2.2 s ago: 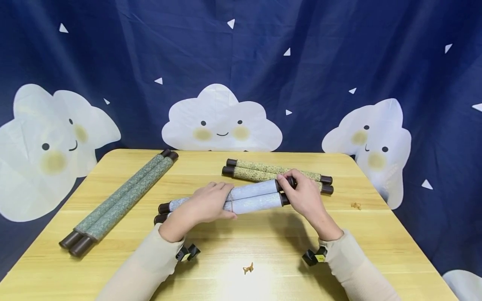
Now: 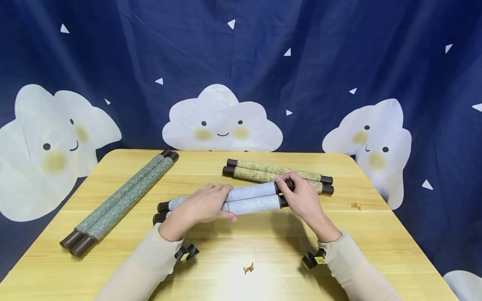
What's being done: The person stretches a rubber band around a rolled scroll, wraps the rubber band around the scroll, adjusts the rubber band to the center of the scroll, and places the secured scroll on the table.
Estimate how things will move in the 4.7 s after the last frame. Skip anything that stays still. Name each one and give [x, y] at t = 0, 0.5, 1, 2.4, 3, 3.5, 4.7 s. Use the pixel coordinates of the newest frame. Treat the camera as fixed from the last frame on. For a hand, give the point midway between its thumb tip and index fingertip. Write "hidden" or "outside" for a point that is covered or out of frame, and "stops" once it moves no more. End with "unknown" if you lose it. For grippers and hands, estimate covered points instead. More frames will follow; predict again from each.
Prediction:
light blue rolled scroll: [224, 202] [225, 202] [227, 201] [229, 199] [227, 200] [228, 200] [235, 201]
left hand: [232, 203] [233, 202] [233, 201] [227, 203] [226, 203] [227, 202] [219, 204]
right hand: [277, 181] [278, 180] [279, 179] [281, 178] [281, 178] [282, 178] [289, 182]

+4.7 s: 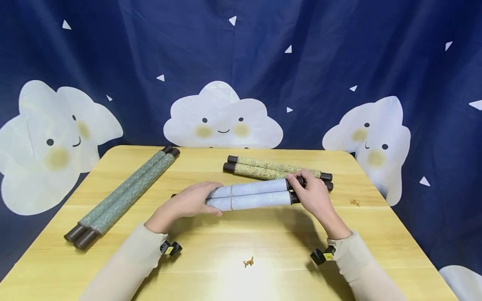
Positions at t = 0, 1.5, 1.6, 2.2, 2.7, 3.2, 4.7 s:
tan rubber band: [231, 197] [239, 192] stops
tan rubber band: [249, 263] [249, 263] [249, 263] [249, 263] [249, 263] [248, 265] [249, 217]
left hand: [220, 200] [228, 194] [228, 193] [224, 191] [224, 201] [234, 208] [247, 223]
right hand: [289, 178] [282, 186] [282, 185] [279, 186] [254, 220] [243, 257] [248, 224]

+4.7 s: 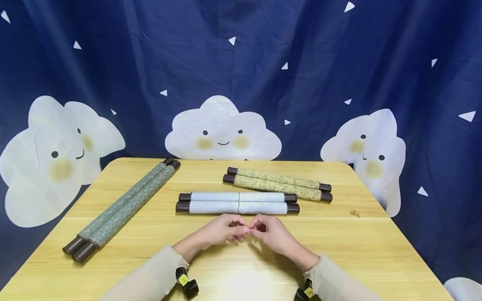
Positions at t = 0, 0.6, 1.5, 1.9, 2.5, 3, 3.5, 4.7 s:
right hand: [248, 234] [247, 230] [247, 226] stops

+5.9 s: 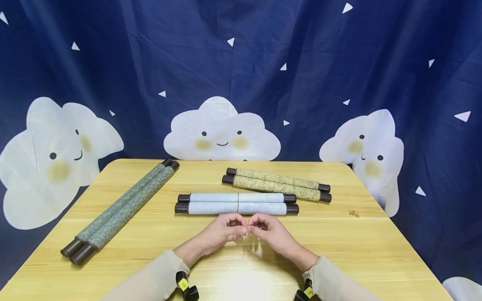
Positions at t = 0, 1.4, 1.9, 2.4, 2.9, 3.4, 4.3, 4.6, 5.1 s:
tan rubber band: [247, 227] [251, 227] [249, 228] [249, 229] [248, 232] [251, 228] [254, 222] stops
right hand: [246, 232] [257, 234] [252, 228] [250, 232] [247, 235] [252, 229] [261, 222] [263, 215] [265, 214]

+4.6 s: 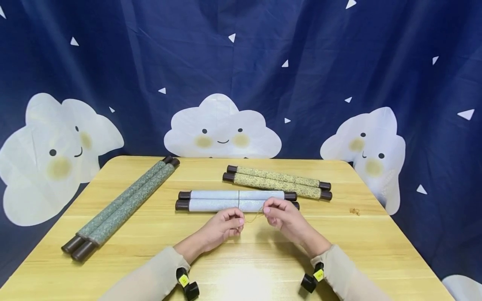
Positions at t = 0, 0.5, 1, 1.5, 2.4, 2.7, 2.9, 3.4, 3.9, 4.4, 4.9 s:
yellow patterned rolled scroll: [277, 182] [277, 182] [277, 182] [277, 182] [277, 182] [277, 182] [277, 182] [277, 182] [276, 179] [273, 177] [266, 170]
tan rubber band: [254, 217] [256, 218] [259, 210] [263, 203] [276, 190] [281, 183] [286, 184] [290, 194] [290, 197] [292, 199] [289, 202]
left hand: [243, 224] [244, 226] [244, 225] [243, 218] [262, 195] [268, 183] [275, 179] [294, 182] [302, 184] [300, 182] [291, 168]
right hand: [264, 213] [265, 212] [272, 199] [281, 191] [287, 189] [292, 188] [295, 187] [296, 188] [294, 189] [292, 190] [289, 192]

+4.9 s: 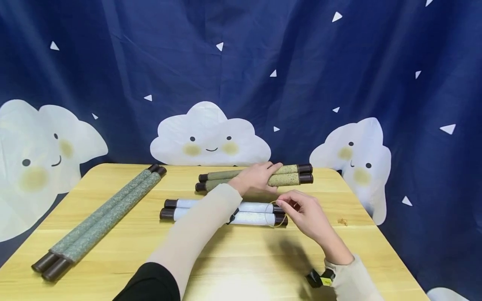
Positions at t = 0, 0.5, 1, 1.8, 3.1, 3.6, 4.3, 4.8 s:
yellow patterned rolled scroll: [254, 179] [229, 181] [215, 197] [207, 225] [217, 246] [208, 235] [208, 243] [214, 244]
tan rubber band: [276, 214] [274, 214] [269, 210] [268, 214] [277, 241] [262, 240] [262, 252] [262, 240]
left hand: [280, 177] [263, 178] [250, 192] [241, 217] [252, 247] [244, 234] [251, 253] [251, 246]
right hand: [277, 204] [275, 204] [273, 205] [276, 203] [267, 217] [257, 236] [261, 237] [266, 225]

